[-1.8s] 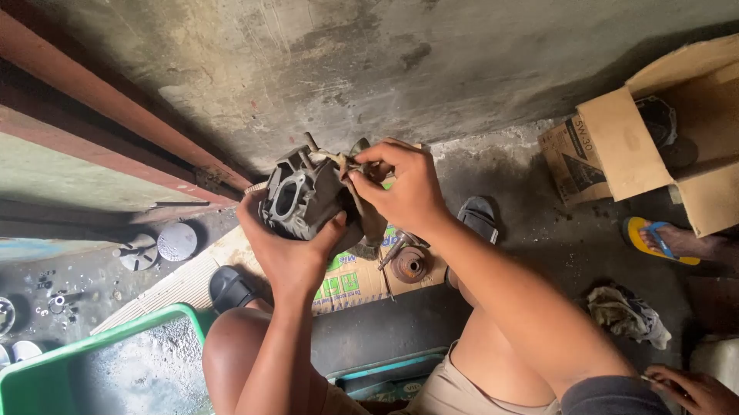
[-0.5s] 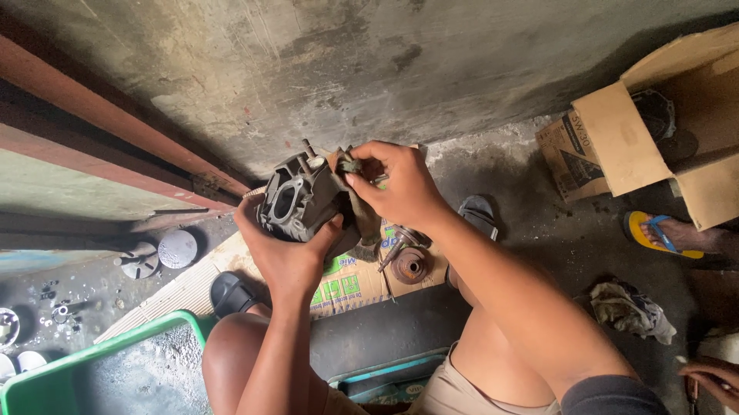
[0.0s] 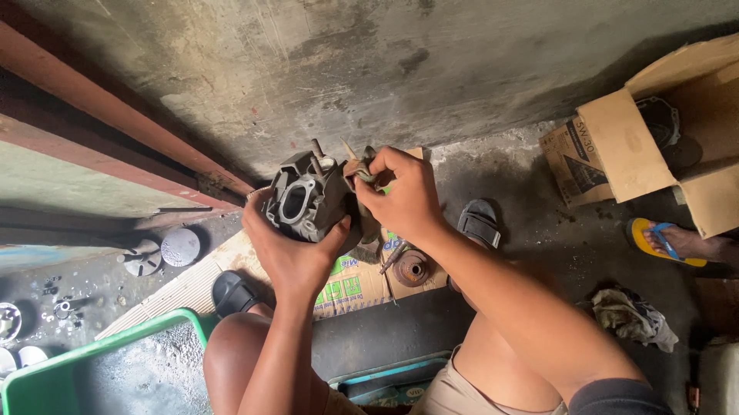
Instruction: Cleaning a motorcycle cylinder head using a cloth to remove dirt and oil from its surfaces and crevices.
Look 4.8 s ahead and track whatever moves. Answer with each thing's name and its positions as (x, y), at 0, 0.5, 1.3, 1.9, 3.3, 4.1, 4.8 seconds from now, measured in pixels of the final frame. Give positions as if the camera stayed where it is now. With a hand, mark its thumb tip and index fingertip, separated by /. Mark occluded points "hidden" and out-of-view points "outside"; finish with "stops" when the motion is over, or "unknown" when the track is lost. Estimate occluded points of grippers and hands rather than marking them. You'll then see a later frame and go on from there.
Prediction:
grey metal cylinder head: (308, 202) (306, 200) (316, 218) (315, 214) (320, 222) (323, 217) (341, 217)
small oily beige cloth: (363, 184) (364, 179) (367, 193) (361, 194) (364, 195) (359, 187) (370, 165)
left hand: (348, 221)/(268, 189) (336, 230)/(256, 195) (356, 245)/(278, 229) (353, 242)/(280, 220) (356, 261)/(282, 231) (358, 249)/(288, 220) (370, 247)/(307, 214)
right hand: (358, 179)/(373, 178) (372, 178)/(384, 185) (369, 183)/(366, 192) (381, 208)/(366, 192) (376, 195)/(374, 213) (377, 208)/(372, 210) (396, 175)/(388, 172)

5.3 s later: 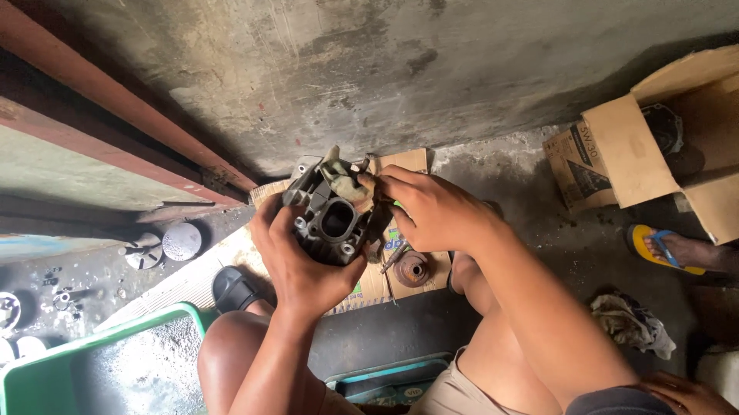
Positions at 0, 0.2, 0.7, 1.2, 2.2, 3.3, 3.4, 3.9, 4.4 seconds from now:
grey metal cylinder head: (333, 212) (338, 214) (333, 211) (345, 214) (350, 221) (361, 226) (367, 221) (372, 228) (376, 230)
small oily beige cloth: (350, 181) (353, 184) (350, 184) (356, 185) (357, 209) (353, 193) (377, 179) (376, 181) (387, 170)
left hand: (362, 241)/(297, 208) (364, 245)/(304, 212) (365, 239)/(302, 208) (371, 241)/(322, 209) (374, 248)/(331, 208) (382, 248)/(340, 208) (383, 251)/(342, 209) (388, 264)/(361, 224) (391, 268)/(356, 226)
right hand: (399, 210)/(368, 195) (402, 211)/(370, 191) (380, 219)/(367, 202) (368, 204)/(363, 199) (354, 208)/(346, 216) (368, 193)/(364, 192) (388, 177)/(384, 174) (384, 182)/(384, 184) (386, 178)/(396, 184)

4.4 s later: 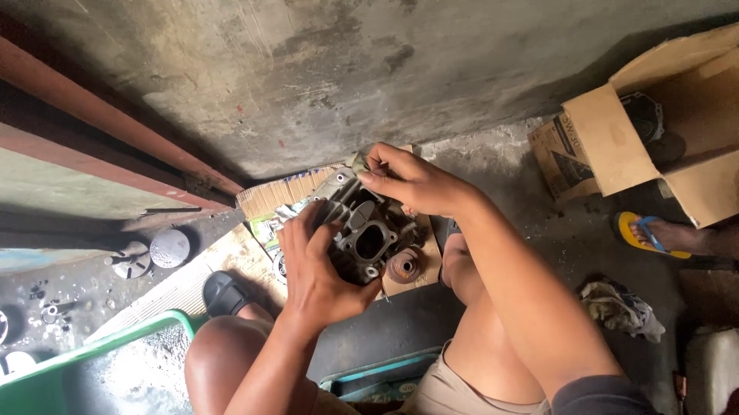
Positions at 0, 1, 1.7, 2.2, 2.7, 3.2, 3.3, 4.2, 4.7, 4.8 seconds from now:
grey metal cylinder head: (358, 228) (346, 192) (313, 180) (291, 195) (293, 200) (296, 207) (297, 206) (280, 207) stops
small oily beige cloth: (367, 168) (390, 157) (372, 166) (344, 198) (348, 183) (329, 172) (330, 167) (332, 195) (337, 201) (338, 200)
left hand: (375, 265)/(336, 225) (360, 236)/(321, 198) (326, 225)/(263, 174) (252, 196)/(271, 182) (267, 211)/(248, 203) (298, 215)/(253, 202) (309, 216)/(258, 201) (288, 212)/(234, 202) (275, 211)/(236, 205) (277, 211)/(238, 205)
right hand: (366, 176)/(377, 182) (347, 184)/(387, 177) (323, 208)/(368, 180) (303, 245)/(341, 199) (350, 191)/(346, 187) (321, 183)/(333, 145) (329, 182)/(334, 153) (343, 213)/(324, 199) (332, 205)/(325, 198) (331, 205)/(325, 200)

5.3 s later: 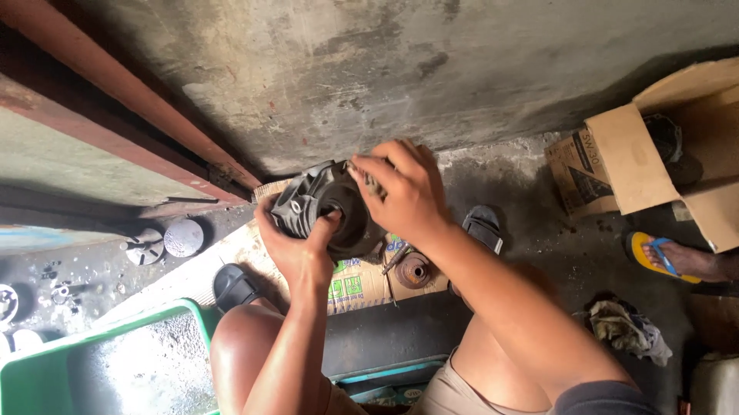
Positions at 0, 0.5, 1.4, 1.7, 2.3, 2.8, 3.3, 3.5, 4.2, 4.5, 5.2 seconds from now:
grey metal cylinder head: (324, 209) (307, 198) (305, 196) (311, 200) (337, 213) (318, 205) (324, 209) (320, 205) (332, 211) (309, 196) (312, 203)
small oily beige cloth: (366, 179) (369, 212) (365, 209) (363, 190) (379, 152) (365, 185) (351, 182) (357, 177) (379, 179) (361, 222) (353, 204)
left hand: (339, 216)/(289, 199) (315, 196)/(265, 190) (315, 194)/(264, 192) (320, 199)/(269, 190) (344, 217)/(292, 195) (329, 206)/(272, 190) (334, 211)/(286, 191) (331, 209)/(279, 186) (332, 211)/(276, 184) (296, 199)/(263, 194) (325, 207)/(271, 193)
right hand: (351, 174)/(352, 163) (366, 218)/(365, 216) (357, 207)/(358, 206) (350, 197)/(351, 179) (368, 144)/(367, 132) (364, 188)/(365, 185) (351, 190)/(340, 173) (355, 186)/(356, 177) (374, 182)/(375, 185) (363, 228)/(363, 232) (358, 212)/(359, 217)

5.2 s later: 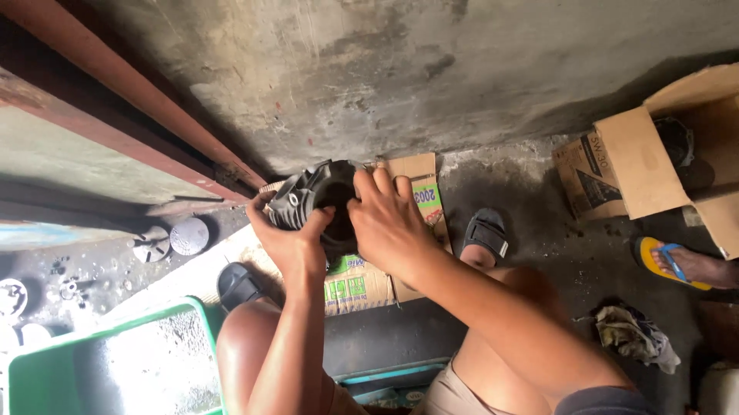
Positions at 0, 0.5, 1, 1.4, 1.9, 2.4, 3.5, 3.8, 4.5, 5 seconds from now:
grey metal cylinder head: (316, 204) (326, 201) (323, 196) (318, 200) (321, 201) (331, 201) (326, 189) (326, 190) (315, 193) (328, 201)
small oily beige cloth: (357, 205) (347, 197) (337, 187) (344, 186) (343, 186) (347, 191) (325, 199) (325, 184) (335, 174) (353, 165)
left hand: (329, 208)/(276, 193) (332, 200)/(285, 190) (315, 203)/(280, 197) (310, 206)/(277, 201) (324, 202)/(291, 200) (338, 202)/(294, 200) (303, 194)/(279, 190) (315, 198)/(286, 191) (331, 191)/(280, 190) (340, 199)/(281, 189)
right hand: (362, 214)/(363, 218) (353, 214)/(352, 216) (358, 233)/(323, 201) (364, 228)/(332, 214) (353, 238)/(335, 218) (366, 236)/(353, 205) (364, 261)/(311, 214) (360, 243)/(326, 205) (370, 232)/(335, 192) (372, 237)/(350, 207)

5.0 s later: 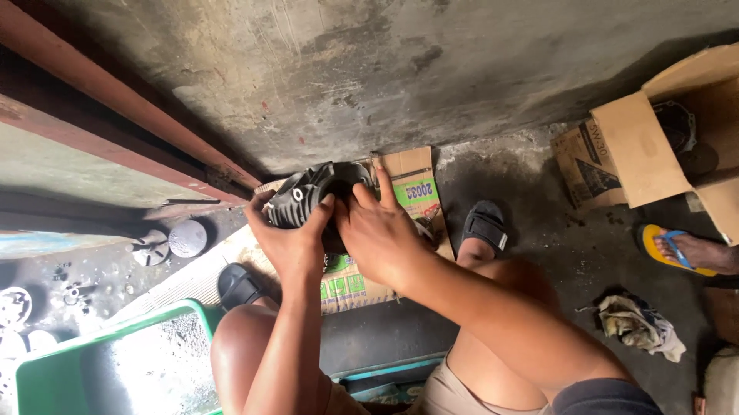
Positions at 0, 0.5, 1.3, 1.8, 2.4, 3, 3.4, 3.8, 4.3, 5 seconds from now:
grey metal cylinder head: (316, 202) (322, 200) (322, 206) (308, 197) (321, 205) (331, 204) (340, 196) (342, 195) (341, 206) (310, 199)
small oily beige cloth: (338, 164) (356, 153) (362, 185) (343, 196) (360, 196) (374, 170) (368, 183) (361, 181) (364, 172) (356, 166)
left hand: (328, 199)/(268, 191) (303, 194)/(270, 187) (272, 213)/(282, 194) (252, 212)/(281, 175) (263, 203)/(297, 177) (269, 199)/(296, 177) (273, 175)/(317, 163) (318, 187)/(299, 170) (308, 188)/(308, 169) (270, 186)/(271, 169)
right hand: (363, 236)/(340, 206) (390, 172)/(357, 159) (347, 179)/(339, 180) (341, 222)/(322, 177) (357, 198)/(336, 182) (358, 183)/(362, 115) (361, 197)/(366, 141) (352, 189)/(350, 144) (379, 160)/(355, 144) (369, 170)/(356, 155)

